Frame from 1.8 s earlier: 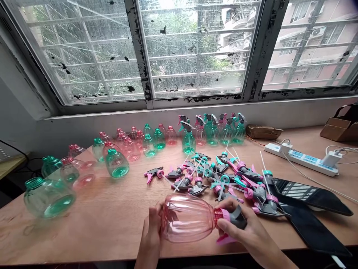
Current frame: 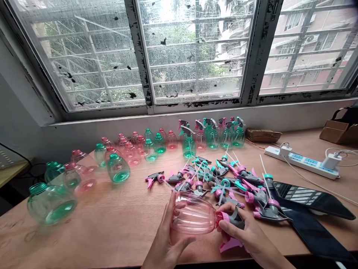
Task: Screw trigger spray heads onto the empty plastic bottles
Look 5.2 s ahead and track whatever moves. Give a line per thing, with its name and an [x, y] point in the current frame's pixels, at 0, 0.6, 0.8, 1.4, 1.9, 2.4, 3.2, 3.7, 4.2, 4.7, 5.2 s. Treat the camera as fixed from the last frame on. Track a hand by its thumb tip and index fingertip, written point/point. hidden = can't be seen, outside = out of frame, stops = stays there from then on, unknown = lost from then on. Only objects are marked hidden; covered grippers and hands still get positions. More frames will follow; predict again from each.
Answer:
left hand: [193, 236]/[174, 194] [193, 238]/[172, 194] [192, 238]/[174, 195] [190, 236]/[175, 196] [193, 236]/[175, 195] [193, 233]/[176, 195] [193, 234]/[175, 194] [190, 233]/[170, 194] [190, 232]/[175, 195] [190, 226]/[175, 193] [188, 225]/[175, 193]

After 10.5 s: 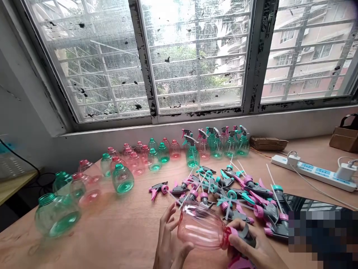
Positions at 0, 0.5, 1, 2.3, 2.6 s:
pink translucent bottle: [201, 226] [203, 233] [196, 249] [212, 157] [209, 155]
pink and grey spray head: [243, 240] [253, 260] outside [219, 139] [214, 138]
left hand: [188, 242]/[183, 219] [187, 248]/[184, 218] outside/[177, 211] [195, 246]/[181, 207] [195, 248]/[180, 208]
right hand: [228, 234]/[228, 240] [234, 263]/[231, 243] outside/[227, 257] [218, 144]/[219, 142] [212, 144]/[212, 143]

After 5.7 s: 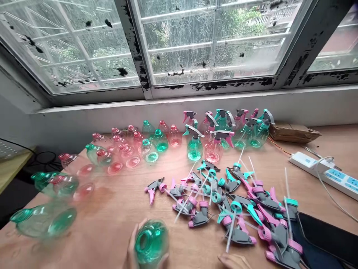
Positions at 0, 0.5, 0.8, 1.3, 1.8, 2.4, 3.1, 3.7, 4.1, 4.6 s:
green translucent bottle: hidden [155, 244] [154, 243] [152, 241] [155, 240] [153, 251] [165, 238] [161, 249] [178, 250] [184, 244]
teal and grey spray head: [247, 207] [247, 207] [247, 207] [247, 207] [247, 207] [244, 202] outside outside [230, 258] [225, 264]

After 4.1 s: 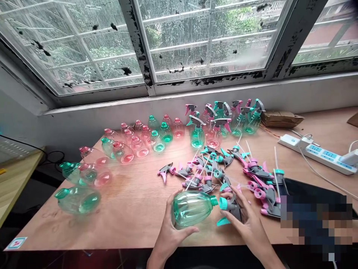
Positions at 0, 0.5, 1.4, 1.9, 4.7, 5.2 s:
green translucent bottle: [192, 208] [196, 205] [194, 205] [194, 208] [195, 228] [199, 218]
teal and grey spray head: [232, 208] [228, 212] [226, 215] [227, 218] [247, 246] [238, 228]
left hand: [198, 228]/[179, 190] [197, 218]/[177, 187] [196, 218]/[177, 188] [199, 226]/[179, 187] unknown
right hand: [225, 208]/[229, 187] [221, 211]/[218, 203] [216, 215]/[216, 212] [216, 217]/[216, 213] [238, 252]/[225, 230] [225, 227]/[224, 220]

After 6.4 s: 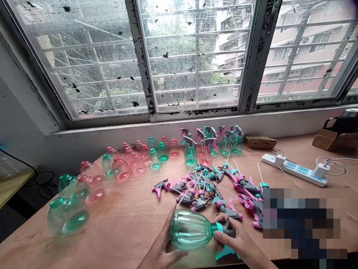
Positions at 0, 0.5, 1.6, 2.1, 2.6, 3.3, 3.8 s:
left hand: [187, 250]/[175, 205] [187, 255]/[175, 206] [186, 259]/[175, 207] [185, 256]/[176, 207] [187, 256]/[174, 205] [183, 254]/[179, 210] [183, 250]/[178, 209]

